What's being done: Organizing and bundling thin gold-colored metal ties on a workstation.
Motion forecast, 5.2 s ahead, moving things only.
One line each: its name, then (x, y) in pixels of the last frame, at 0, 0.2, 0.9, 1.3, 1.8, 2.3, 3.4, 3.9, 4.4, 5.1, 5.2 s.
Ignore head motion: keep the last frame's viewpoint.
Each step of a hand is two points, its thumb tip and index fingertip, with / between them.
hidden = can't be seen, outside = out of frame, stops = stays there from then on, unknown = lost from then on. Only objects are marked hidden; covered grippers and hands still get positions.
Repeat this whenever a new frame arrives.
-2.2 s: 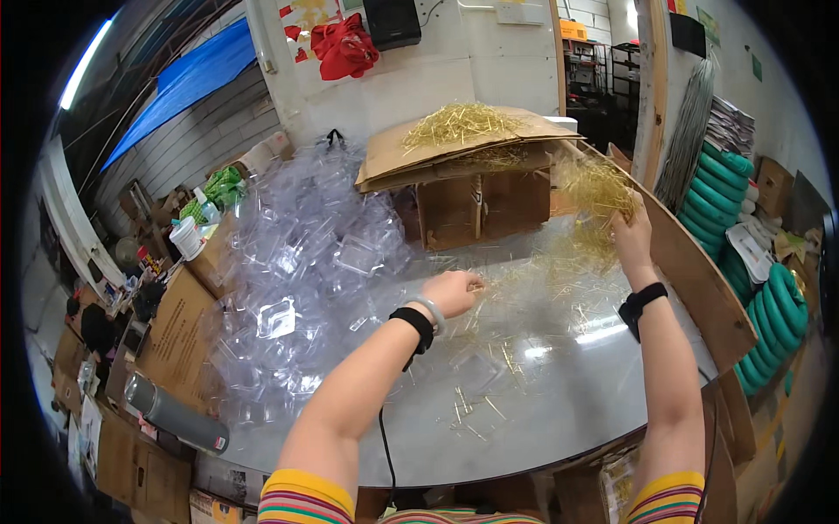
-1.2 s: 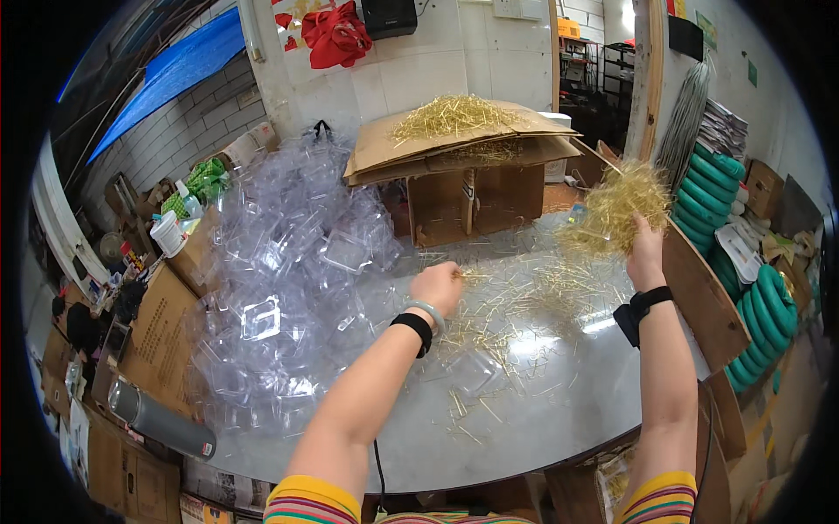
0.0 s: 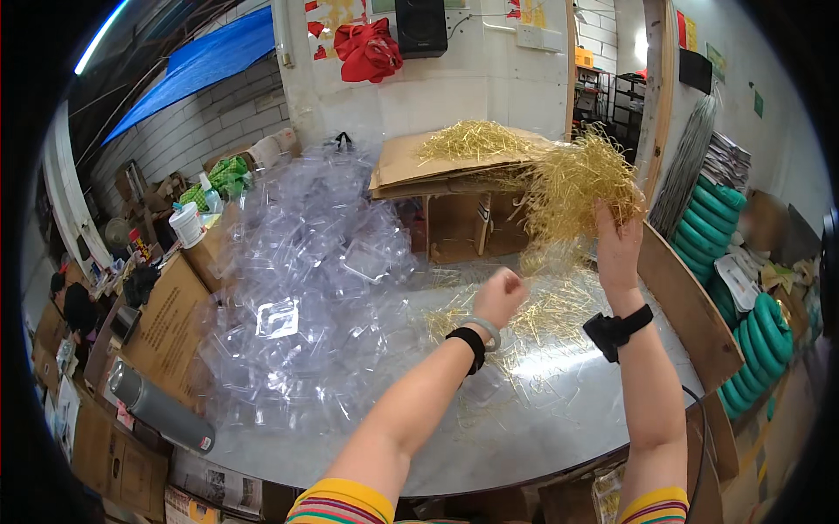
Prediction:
large bunch of gold ties: (579, 190) (587, 196) (501, 182) (376, 192) (334, 252) (347, 256) stops
clear plastic blister tray: (482, 386) (482, 386) (482, 386) (482, 386) (482, 386) (482, 386) (482, 386) (482, 386) (485, 414) (381, 466) (387, 462)
left hand: (525, 285)/(512, 263) (503, 265)/(490, 234) (431, 394)/(416, 378) (388, 479)/(371, 447) (382, 477)/(379, 452) (385, 472)/(383, 450) (418, 465)/(406, 440) (418, 465)/(405, 441) (396, 465)/(379, 443) (394, 467)/(371, 433) (399, 466)/(378, 432)
right hand: (593, 207)/(605, 183) (600, 211)/(612, 186) (548, 189)/(520, 161) (410, 202)/(387, 169) (356, 253)/(347, 238) (436, 315)/(431, 313) (459, 379)/(448, 361) (477, 376)/(486, 362) (509, 407)/(503, 403) (415, 470)/(418, 464) (416, 469)/(418, 463)

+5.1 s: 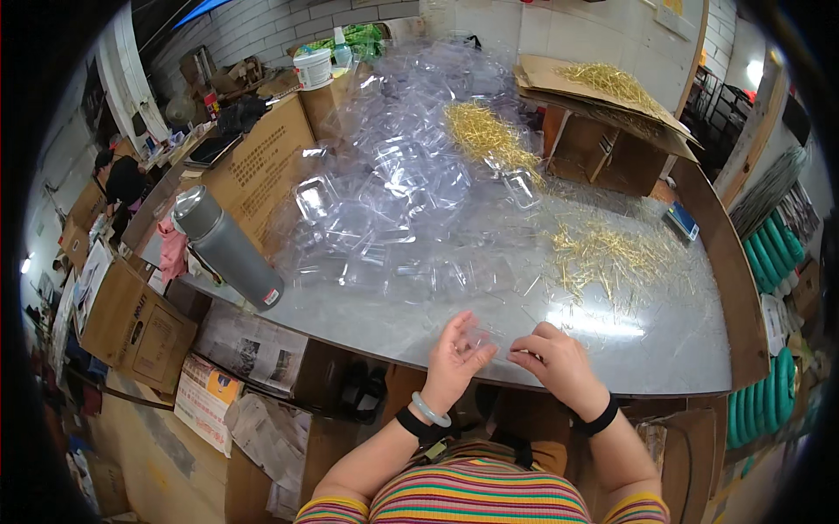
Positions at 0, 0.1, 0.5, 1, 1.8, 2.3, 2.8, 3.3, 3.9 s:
clear plastic blister tray: (484, 345) (490, 343) (494, 348) (503, 350) (503, 349) (494, 351) (407, 312) (415, 330) (426, 311)
left hand: (491, 351)/(471, 312) (493, 351)/(476, 313) (486, 350)/(468, 312) (501, 353)/(490, 313) (485, 369)/(481, 341) (475, 369)/(470, 375) (379, 331)/(380, 324) (446, 368)/(447, 345) (445, 354)/(441, 326)
right hand: (515, 356)/(517, 351) (517, 355)/(518, 351) (515, 358)/(512, 359) (516, 362)/(515, 354) (512, 367)/(513, 362) (498, 368)/(496, 361) (472, 355)/(466, 337) (493, 342)/(496, 309) (550, 319)/(558, 286)

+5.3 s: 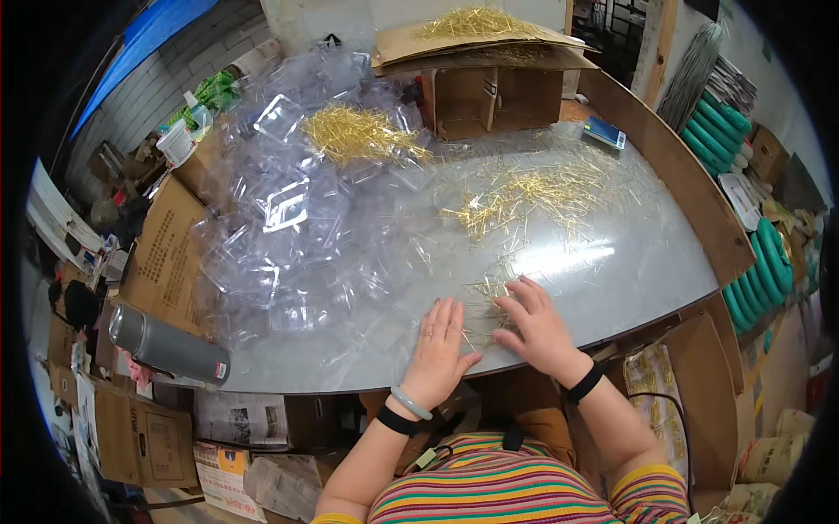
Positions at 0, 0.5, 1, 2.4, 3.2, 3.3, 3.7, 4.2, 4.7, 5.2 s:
small bundle of gold ties: (488, 312) (484, 312) (485, 327) (484, 330) (473, 331) (459, 335) (449, 332) (459, 337) (477, 332) (461, 342)
left hand: (475, 354)/(459, 303) (473, 355)/(453, 303) (480, 354)/(465, 312) (489, 358)/(467, 307) (480, 358)/(457, 303) (473, 363)/(443, 303) (443, 354)/(431, 316) (471, 360)/(431, 303) (477, 349)/(471, 312) (469, 360)/(454, 302)
right hand: (493, 334)/(491, 306) (503, 325)/(508, 299) (508, 336)/(512, 285) (509, 345)/(502, 296) (505, 337)/(492, 304) (500, 347)/(481, 309) (470, 350)/(458, 318) (486, 347)/(467, 323) (492, 347)/(483, 292) (474, 357)/(467, 314)

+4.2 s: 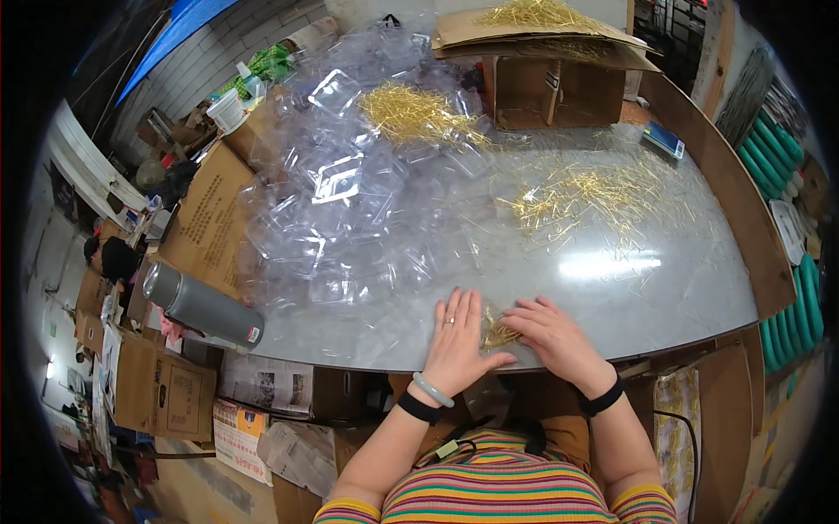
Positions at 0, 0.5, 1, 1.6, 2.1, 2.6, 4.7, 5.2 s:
small bundle of gold ties: (498, 331) (517, 328) (499, 337) (499, 332) (507, 331) (530, 327) (517, 332) (516, 330)
left hand: (506, 356)/(475, 293) (514, 346)/(513, 308) (504, 356)/(498, 295) (502, 354)/(495, 307) (500, 351)/(492, 303) (517, 351)/(517, 307) (509, 365)/(496, 308) (507, 352)/(506, 310)
right hand: (524, 345)/(508, 318) (529, 346)/(528, 289) (510, 354)/(509, 309) (508, 350)/(508, 312) (517, 349)/(517, 312) (553, 340)/(556, 302) (535, 350)/(541, 292) (529, 356)/(534, 297)

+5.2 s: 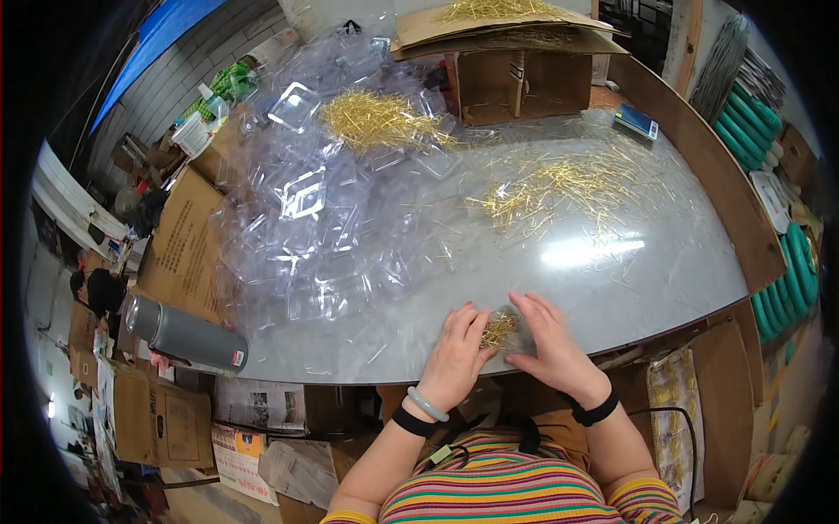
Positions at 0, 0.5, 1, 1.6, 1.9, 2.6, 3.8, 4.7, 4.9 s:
clear plastic blister tray: (364, 343) (364, 343) (364, 343) (364, 343) (364, 343) (364, 343) (468, 411) (469, 358) (470, 363)
small bundle of gold ties: (498, 330) (501, 327) (488, 339) (484, 339) (485, 346) (472, 338) (484, 330) (474, 335) (477, 341)
left hand: (492, 353)/(487, 311) (492, 347)/(491, 313) (487, 355)/(486, 312) (482, 355)/(468, 302) (477, 354)/(480, 310) (463, 361)/(454, 342) (450, 406)/(447, 412) (471, 355)/(443, 329) (488, 364)/(461, 318)
right hand: (515, 355)/(514, 296) (519, 348)/(515, 313) (505, 360)/(495, 321) (498, 357)/(490, 308) (487, 358)/(486, 315) (497, 342)/(485, 322) (505, 337)/(495, 318) (491, 344)/(483, 327) (490, 352)/(475, 326)

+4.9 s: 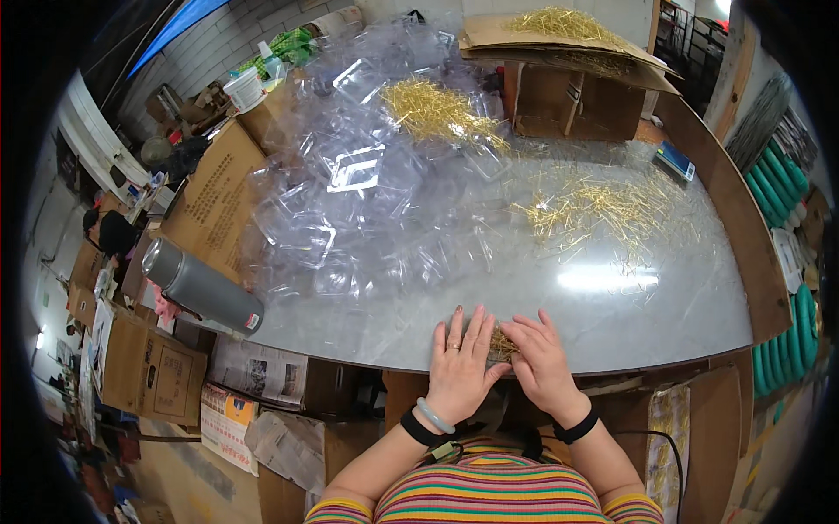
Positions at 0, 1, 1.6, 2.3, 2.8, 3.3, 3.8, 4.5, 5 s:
clear plastic blister tray: (490, 363) (517, 351) (526, 342) (519, 339) (518, 340) (521, 343) (518, 343) (511, 345) (522, 349)
small bundle of gold ties: (501, 342) (526, 338) (521, 338) (515, 338) (516, 340) (517, 342) (515, 342) (506, 347) (518, 349)
left hand: (507, 366)/(489, 318) (518, 370)/(513, 324) (520, 351)/(507, 327) (519, 354)/(510, 315) (518, 357)/(512, 317) (520, 364)/(513, 320) (520, 362)/(511, 320) (517, 366)/(505, 313) (522, 367)/(518, 331)
right hand: (512, 355)/(504, 327) (528, 348)/(541, 317) (560, 359)/(559, 346) (554, 347)/(558, 330) (541, 341)/(540, 341) (548, 327)/(551, 328) (537, 356)/(543, 347) (519, 326)/(523, 323) (538, 349)/(545, 338)

